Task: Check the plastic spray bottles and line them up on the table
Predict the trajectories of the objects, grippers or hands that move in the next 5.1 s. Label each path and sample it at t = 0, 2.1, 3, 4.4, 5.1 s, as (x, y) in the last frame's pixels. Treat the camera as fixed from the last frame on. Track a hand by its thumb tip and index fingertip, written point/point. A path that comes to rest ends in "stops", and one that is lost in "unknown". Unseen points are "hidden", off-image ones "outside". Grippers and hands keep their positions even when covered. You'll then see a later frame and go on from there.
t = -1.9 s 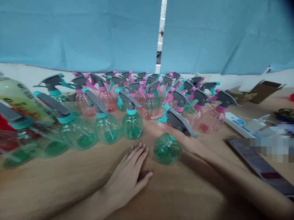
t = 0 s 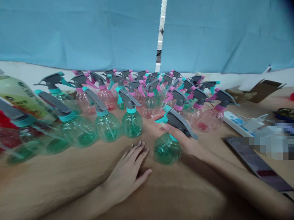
right hand: (164, 126)/(161, 127) (170, 124)/(165, 126) (163, 127)/(160, 123) (164, 128)/(163, 128) (165, 125)/(163, 129)

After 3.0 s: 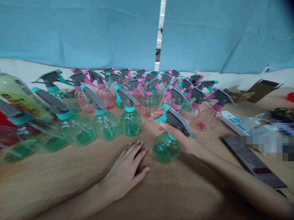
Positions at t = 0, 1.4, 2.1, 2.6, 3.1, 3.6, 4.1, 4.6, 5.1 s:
right hand: (161, 126)/(158, 122) (162, 126)/(161, 127) (162, 124)/(161, 127) (161, 127)/(160, 130) (163, 128)/(158, 127) unknown

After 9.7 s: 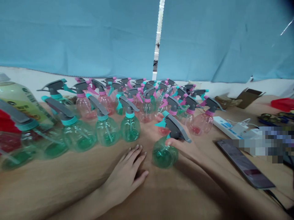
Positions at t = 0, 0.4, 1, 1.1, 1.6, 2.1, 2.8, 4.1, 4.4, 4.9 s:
green spray bottle with teal collar: (167, 145) (168, 148) (152, 125) (152, 123) (151, 121) stops
pink spray bottle with grey head: (171, 116) (171, 116) (171, 116) (171, 116) (171, 116) (171, 119) (186, 141) (171, 149) (167, 146) (168, 145)
right hand: (161, 138)/(160, 124) (168, 158)/(175, 134) (150, 129)/(157, 117) (150, 127)/(157, 115) (156, 128)/(159, 113) (171, 119)/(178, 110) (179, 144)/(183, 132) (163, 133)/(160, 131) (163, 133)/(160, 133) (162, 130)/(163, 138)

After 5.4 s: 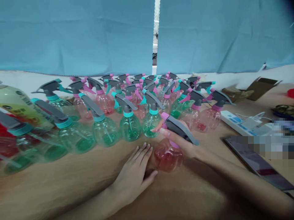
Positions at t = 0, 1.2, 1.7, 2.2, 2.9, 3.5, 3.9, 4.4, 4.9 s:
right hand: (162, 132)/(159, 135) (161, 133)/(155, 127) (161, 136)/(157, 125) (166, 131)/(163, 136) (167, 128)/(171, 138) (164, 131)/(160, 130) (163, 131)/(159, 129) (164, 132)/(160, 130) (166, 135)/(159, 129)

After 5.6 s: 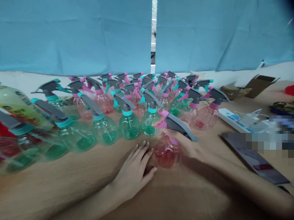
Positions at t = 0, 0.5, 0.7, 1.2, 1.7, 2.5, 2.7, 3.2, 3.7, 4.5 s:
right hand: (164, 129)/(157, 127) (165, 128)/(160, 132) (165, 128)/(159, 131) (163, 130)/(156, 120) (160, 133)/(154, 119) (163, 131)/(157, 127) (164, 131)/(157, 126) (161, 126)/(159, 128) (163, 124)/(162, 132) (162, 127)/(158, 123)

